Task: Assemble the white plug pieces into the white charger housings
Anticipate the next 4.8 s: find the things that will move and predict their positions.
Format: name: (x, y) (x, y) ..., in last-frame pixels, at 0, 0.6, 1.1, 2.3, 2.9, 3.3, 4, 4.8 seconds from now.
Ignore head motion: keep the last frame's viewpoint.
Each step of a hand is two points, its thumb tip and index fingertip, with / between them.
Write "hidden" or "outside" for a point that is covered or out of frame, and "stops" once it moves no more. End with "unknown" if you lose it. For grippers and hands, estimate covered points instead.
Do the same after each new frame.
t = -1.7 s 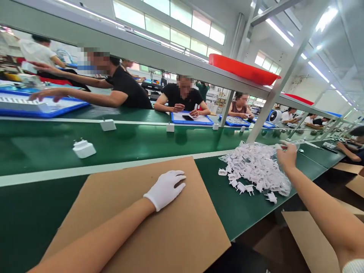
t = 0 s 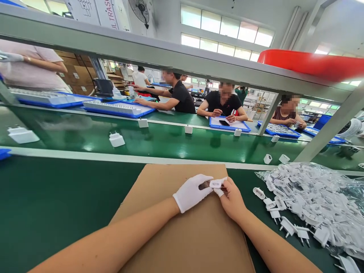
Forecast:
white charger housing: (267, 159) (267, 159) (267, 159) (267, 159) (267, 159) (242, 161) (220, 190) (202, 187)
white two-pin plug piece: (216, 184) (217, 187) (216, 189) hidden (237, 198) (257, 187) (232, 195) (196, 190)
left hand: (212, 188)/(215, 182) (212, 187)/(214, 189) (210, 191)/(214, 193) unknown
right hand: (217, 188)/(213, 189) (215, 189)/(215, 182) (215, 188)/(215, 182) unknown

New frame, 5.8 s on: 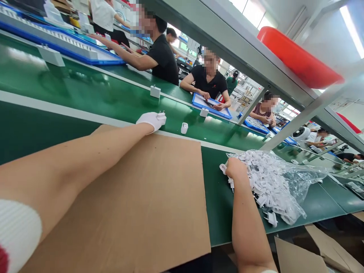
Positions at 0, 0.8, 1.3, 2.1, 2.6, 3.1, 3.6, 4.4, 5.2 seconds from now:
white charger housing: (162, 119) (149, 117) stops
white two-pin plug piece: (163, 114) (149, 111) stops
white charger housing: (184, 128) (193, 135) (193, 156) (188, 154) (188, 155) (186, 153) (187, 155) (168, 120) (126, 99)
white two-pin plug piece: (224, 168) (215, 157) (199, 145) (192, 144) (175, 139) (181, 147) (185, 150) (169, 114) (124, 90)
left hand: (167, 121)/(160, 122) (192, 139)/(193, 135) (194, 160)/(195, 160) (192, 160)/(192, 157) (193, 161)/(192, 157) (195, 161)/(191, 159) (193, 159)/(191, 158) (174, 123)/(169, 126) (201, 159)/(199, 154)
right hand: (229, 172)/(227, 169) (207, 159)/(211, 153) (205, 154)/(207, 150) (203, 156)/(203, 148) (200, 153)/(199, 149) (201, 160)/(191, 154) (201, 162)/(194, 158) (199, 156)/(198, 151) (199, 157)/(198, 147)

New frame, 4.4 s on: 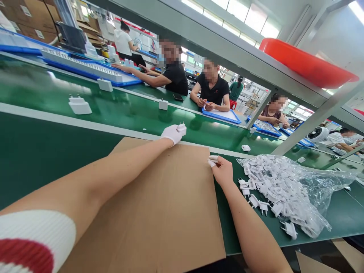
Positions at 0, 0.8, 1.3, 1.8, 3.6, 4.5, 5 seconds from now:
white charger housing: (181, 130) (32, 95) stops
white two-pin plug piece: (182, 126) (26, 87) stops
left hand: (186, 132)/(181, 135) (211, 165)/(210, 161) (211, 167)/(209, 169) (204, 163)/(211, 162) (211, 169)/(204, 173) stops
right hand: (210, 162)/(208, 158) (210, 164)/(209, 153) (208, 162)/(205, 156) (221, 161)/(220, 156) unknown

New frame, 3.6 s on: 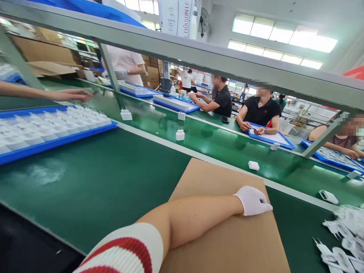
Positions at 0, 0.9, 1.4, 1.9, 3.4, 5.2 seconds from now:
white charger housing: (254, 165) (254, 165) (254, 165) (254, 165) hidden (265, 201)
white two-pin plug piece: hidden hidden hidden (292, 196) (305, 215) (280, 205)
left hand: (273, 210)/(263, 211) (274, 211)/(264, 210) (273, 210)/(265, 210) (257, 194)/(261, 186) unknown

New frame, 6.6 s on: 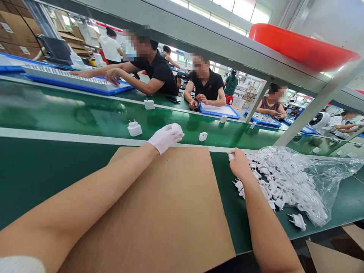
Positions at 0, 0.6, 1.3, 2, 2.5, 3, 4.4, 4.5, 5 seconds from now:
white charger housing: (179, 132) (184, 149) (187, 156) (191, 161) (190, 160) (188, 160) (148, 131) stops
white two-pin plug piece: (231, 157) (204, 165) (197, 159) (191, 155) (189, 158) (187, 158) (146, 125) stops
white charger housing: (203, 136) (203, 136) (203, 136) (203, 136) (203, 136) (203, 136) (133, 122) (128, 120) (198, 163)
white two-pin plug piece: hidden hidden hidden hidden hidden hidden (228, 162) (226, 160) (210, 169)
left hand: (181, 127)/(181, 127) (196, 153)/(195, 146) (194, 165)/(194, 159) (202, 169)/(200, 163) (204, 168)/(196, 167) (204, 167)/(198, 167) unknown
right hand: (232, 159)/(228, 155) (207, 173)/(207, 160) (204, 163)/(206, 159) (205, 159)/(206, 155) (207, 165)/(196, 161) (208, 166)/(197, 163) (230, 162)/(227, 158) (227, 161)/(225, 156) (207, 169)/(208, 166)

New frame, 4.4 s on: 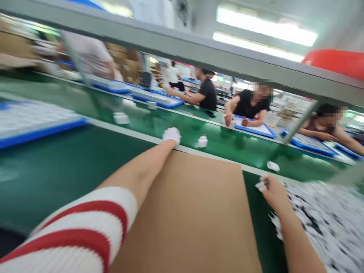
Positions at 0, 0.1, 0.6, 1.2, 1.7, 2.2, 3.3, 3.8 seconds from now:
white charger housing: (182, 130) (179, 129) (228, 179) (228, 179) (228, 179) (224, 181) (227, 177) (227, 180)
white two-pin plug piece: (262, 185) (259, 183) (241, 188) (233, 177) (242, 171) (239, 186) (231, 178) (231, 180)
right hand: (264, 186)/(260, 180) (260, 184)/(257, 177) (239, 187)/(239, 184) (234, 177)/(236, 172) (239, 176)/(242, 169) (237, 185)/(239, 177) (235, 180)/(228, 174) (237, 185)/(231, 184)

